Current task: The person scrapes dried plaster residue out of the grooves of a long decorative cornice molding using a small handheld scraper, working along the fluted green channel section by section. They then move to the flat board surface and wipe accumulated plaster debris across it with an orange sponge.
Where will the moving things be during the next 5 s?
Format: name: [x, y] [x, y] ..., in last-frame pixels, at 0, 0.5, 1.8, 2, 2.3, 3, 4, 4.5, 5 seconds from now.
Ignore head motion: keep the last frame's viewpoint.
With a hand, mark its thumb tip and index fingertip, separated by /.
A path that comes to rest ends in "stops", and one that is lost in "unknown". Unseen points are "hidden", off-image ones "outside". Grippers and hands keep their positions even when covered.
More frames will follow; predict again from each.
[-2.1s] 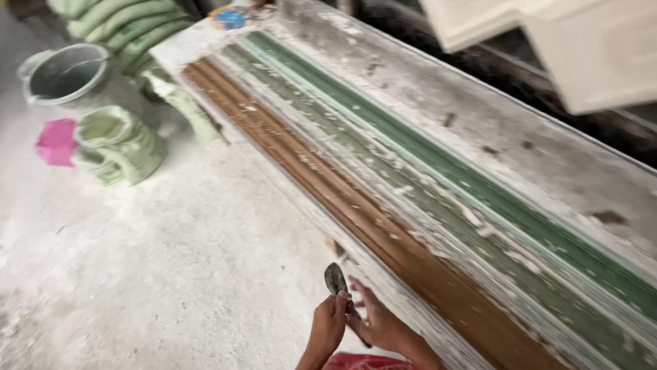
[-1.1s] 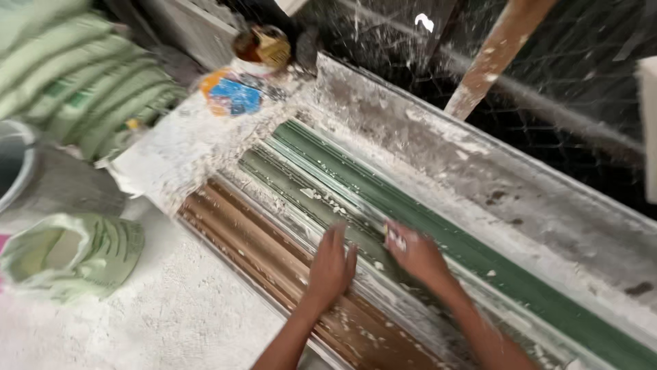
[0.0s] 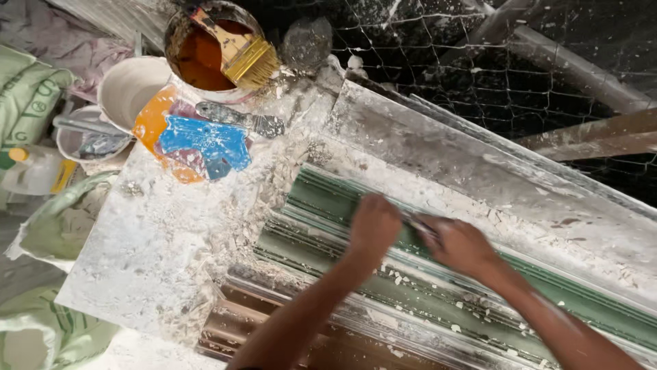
small metal scraper with purple handle: [411, 220] [374, 193] [435, 216] [376, 197] [422, 219] [426, 214] [514, 263] [558, 279] [507, 238]
left hand: [388, 217]/[383, 215] [337, 198]/[338, 171] [421, 220]/[420, 208] [366, 205]/[389, 200] [403, 219]/[420, 220] [414, 220]/[424, 215] [494, 259]/[490, 258] [541, 275]/[534, 276] [502, 240]/[494, 231]
right hand: [421, 234]/[408, 217] [384, 205]/[373, 188] [568, 323]/[582, 324] [561, 327]/[574, 328] [552, 323]/[572, 326] [559, 319]/[580, 321] [555, 322]/[576, 322] [554, 318]/[574, 319] [544, 308]/[567, 312]

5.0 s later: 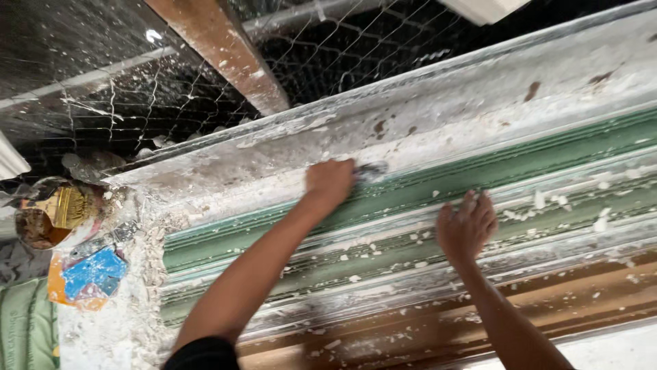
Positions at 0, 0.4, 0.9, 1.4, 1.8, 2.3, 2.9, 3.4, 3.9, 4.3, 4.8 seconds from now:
small metal scraper with purple handle: [362, 171] [322, 177] [426, 163] [417, 162] [460, 164] [415, 175] [431, 154] [511, 144] [627, 118] [568, 136] [552, 137]
left hand: [357, 176]/[350, 173] [319, 182]/[314, 175] [420, 172]/[426, 160] [401, 171]/[406, 166] [435, 178]/[450, 166] [388, 190]/[415, 172] [425, 161]/[418, 153] [492, 156]/[511, 138] [606, 128]/[611, 117] [542, 150]/[561, 133] [542, 144]/[568, 128]
right hand: [448, 200]/[474, 187] [518, 185]/[533, 162] [571, 170]/[592, 150] [562, 178]/[585, 160] [558, 179]/[583, 163] [548, 183]/[578, 165] [551, 180]/[576, 162] [644, 164]/outside outside outside outside

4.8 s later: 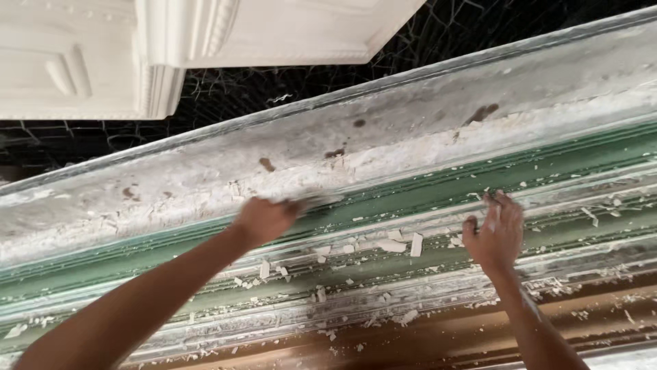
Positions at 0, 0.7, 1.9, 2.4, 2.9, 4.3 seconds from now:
small metal scraper with purple handle: [306, 203] [378, 168] [418, 178] [418, 158] [544, 135] [551, 146]
left hand: [296, 209]/[323, 194] [367, 177]/[364, 173] [390, 193]/[420, 176] [422, 163]/[410, 149] [537, 143]/[534, 131] [510, 164]/[554, 144]
right hand: [476, 217]/[488, 198] [480, 215]/[489, 196] [469, 219]/[476, 200] [588, 189]/[596, 166] outside [634, 180]/[655, 160]

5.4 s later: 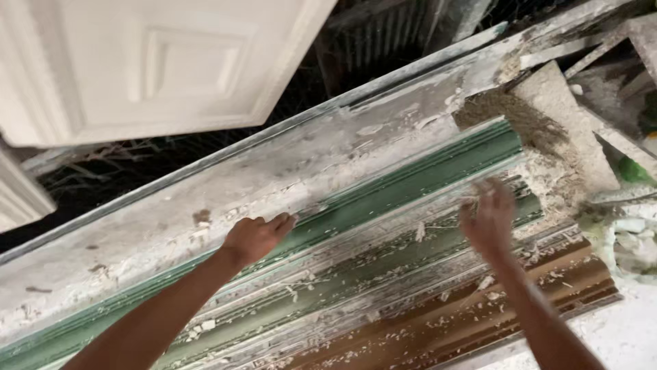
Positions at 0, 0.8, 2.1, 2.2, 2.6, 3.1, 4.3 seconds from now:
small metal scraper with purple handle: [298, 216] [441, 147] [440, 142] [382, 168] [440, 141] [276, 214] outside
left hand: [274, 226]/[302, 206] [414, 164]/[414, 166] [430, 153]/[434, 146] [375, 177]/[378, 159] [429, 152]/[437, 136] [264, 230]/[272, 209] outside
right hand: [459, 198]/[469, 178] [479, 191]/[493, 173] [480, 191]/[487, 177] [479, 192]/[487, 177] [480, 192]/[488, 175] [484, 176]/[488, 163] outside

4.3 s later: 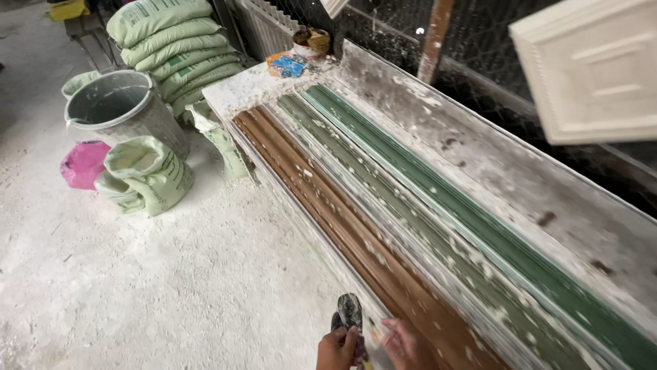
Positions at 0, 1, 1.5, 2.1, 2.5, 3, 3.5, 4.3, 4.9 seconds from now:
small metal scraper with purple handle: [353, 327] [336, 153] [336, 156] [302, 129] [311, 119] [326, 135] [339, 149] [364, 172] [357, 167]
left hand: [355, 325]/[358, 337] [331, 156]/[337, 144] [320, 163]/[320, 159] [304, 136]/[310, 150] [304, 118]/[315, 117] [317, 130]/[324, 136] [329, 139]/[342, 150] [358, 173]/[365, 173] [343, 153]/[360, 163]
right hand: [384, 332]/[385, 323] [339, 155]/[343, 152] [330, 151]/[331, 149] [294, 136]/[307, 122] [408, 235]/[423, 240] [418, 242]/[434, 246] [418, 242]/[435, 250] [419, 244]/[433, 247] [413, 248]/[428, 249]

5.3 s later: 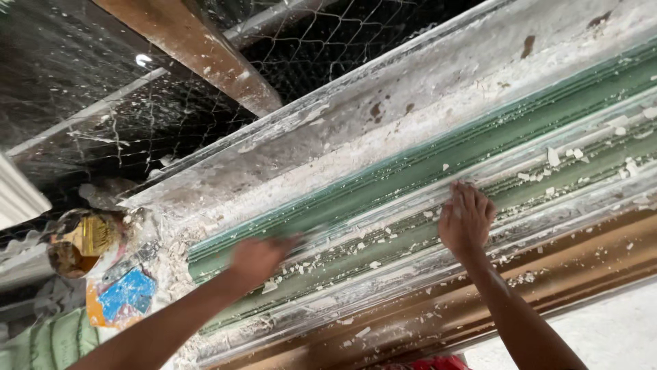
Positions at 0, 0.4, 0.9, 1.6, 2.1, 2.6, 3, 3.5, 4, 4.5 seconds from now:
small metal scraper with purple handle: [302, 239] [327, 220] [349, 214] [394, 195] [405, 196] [435, 182] [489, 155] [567, 132] [565, 126] [559, 129]
left hand: [283, 251]/[308, 227] [313, 237]/[325, 221] [338, 227]/[348, 211] [371, 208]/[387, 194] [379, 214]/[397, 194] [412, 201]/[434, 177] [478, 167]/[491, 148] [544, 151]/[561, 114] [556, 144]/[543, 148] [549, 136]/[564, 112]
right hand: [451, 202]/[458, 180] [465, 199]/[465, 177] [548, 152]/[564, 130] [564, 158]/[577, 133] [559, 159]/[574, 137] [560, 153]/[573, 132] [553, 155]/[569, 132] [532, 164]/[560, 136] outside outside

